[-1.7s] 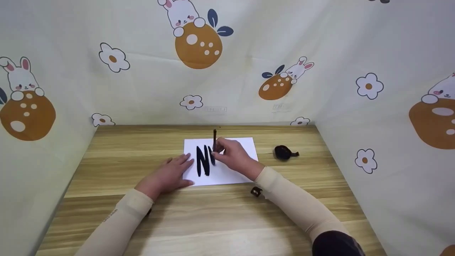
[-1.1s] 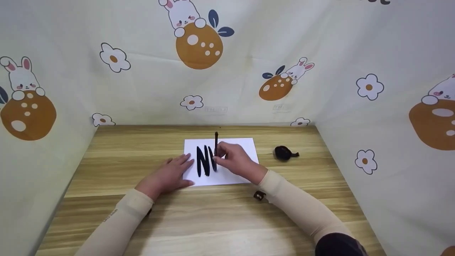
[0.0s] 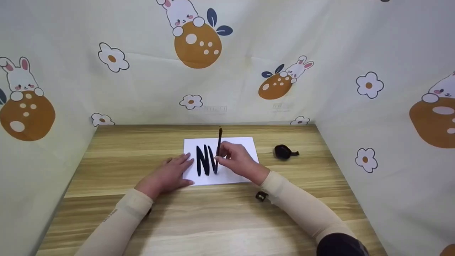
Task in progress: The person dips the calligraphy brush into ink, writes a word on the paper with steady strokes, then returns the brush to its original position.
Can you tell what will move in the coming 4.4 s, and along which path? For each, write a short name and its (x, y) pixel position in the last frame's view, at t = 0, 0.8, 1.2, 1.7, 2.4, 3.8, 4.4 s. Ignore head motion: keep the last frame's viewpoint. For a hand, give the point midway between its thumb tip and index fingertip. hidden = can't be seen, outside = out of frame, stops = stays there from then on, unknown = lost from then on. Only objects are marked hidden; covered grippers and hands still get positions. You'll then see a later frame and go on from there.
dark calligraphy brush: (218, 150) (221, 143) (219, 140) (219, 135) (220, 129) (226, 128) (230, 128)
right hand: (213, 159) (215, 153) (214, 150) (214, 144) (215, 136) (221, 133) (224, 134)

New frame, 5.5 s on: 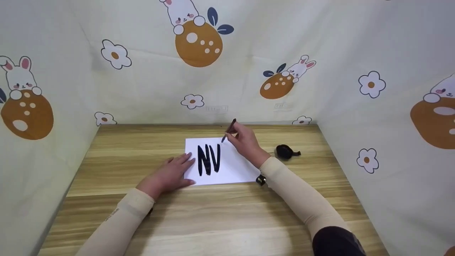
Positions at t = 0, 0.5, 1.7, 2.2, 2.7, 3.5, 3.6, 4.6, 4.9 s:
dark calligraphy brush: (229, 130) (228, 133) (228, 137) (228, 137) (228, 139) (230, 142) (230, 142) (231, 147) (231, 148)
right hand: (224, 135) (223, 139) (223, 143) (223, 143) (223, 145) (224, 149) (224, 149) (225, 154) (225, 156)

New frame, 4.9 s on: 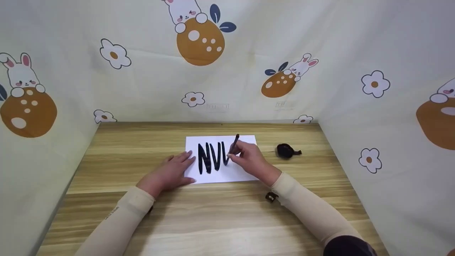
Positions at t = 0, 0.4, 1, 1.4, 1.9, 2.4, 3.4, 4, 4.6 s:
dark calligraphy brush: (232, 149) (232, 151) (232, 153) (233, 151) (241, 140) (243, 134) (240, 134) (238, 133) (237, 137)
right hand: (226, 156) (226, 159) (226, 162) (228, 160) (234, 148) (237, 141) (234, 139) (232, 138) (231, 142)

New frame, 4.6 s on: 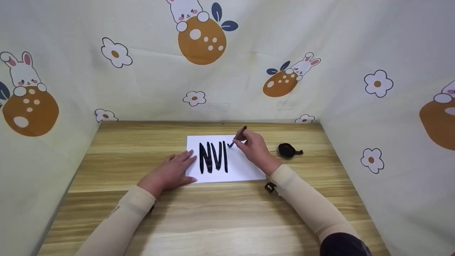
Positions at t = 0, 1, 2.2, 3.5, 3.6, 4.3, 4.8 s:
dark calligraphy brush: (238, 137) (239, 143) (239, 148) (248, 131) stops
right hand: (232, 142) (232, 150) (232, 156) (239, 137) stops

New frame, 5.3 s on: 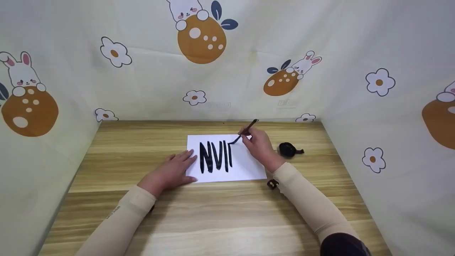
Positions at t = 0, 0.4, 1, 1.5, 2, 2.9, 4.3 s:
dark calligraphy brush: (245, 131) (246, 132) (249, 133) (248, 135) (246, 137) (239, 144) (242, 137)
right hand: (238, 136) (240, 137) (242, 139) (242, 141) (240, 145) (233, 151) (234, 147)

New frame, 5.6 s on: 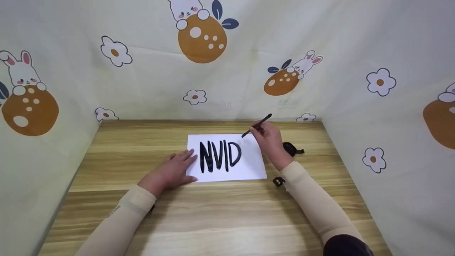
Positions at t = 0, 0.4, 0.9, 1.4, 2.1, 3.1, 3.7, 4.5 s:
dark calligraphy brush: (257, 125) (256, 127) (256, 130) (255, 132) (254, 133) (255, 137) (255, 140) (254, 145)
right hand: (248, 130) (247, 132) (247, 135) (247, 137) (246, 139) (246, 144) (247, 148) (246, 154)

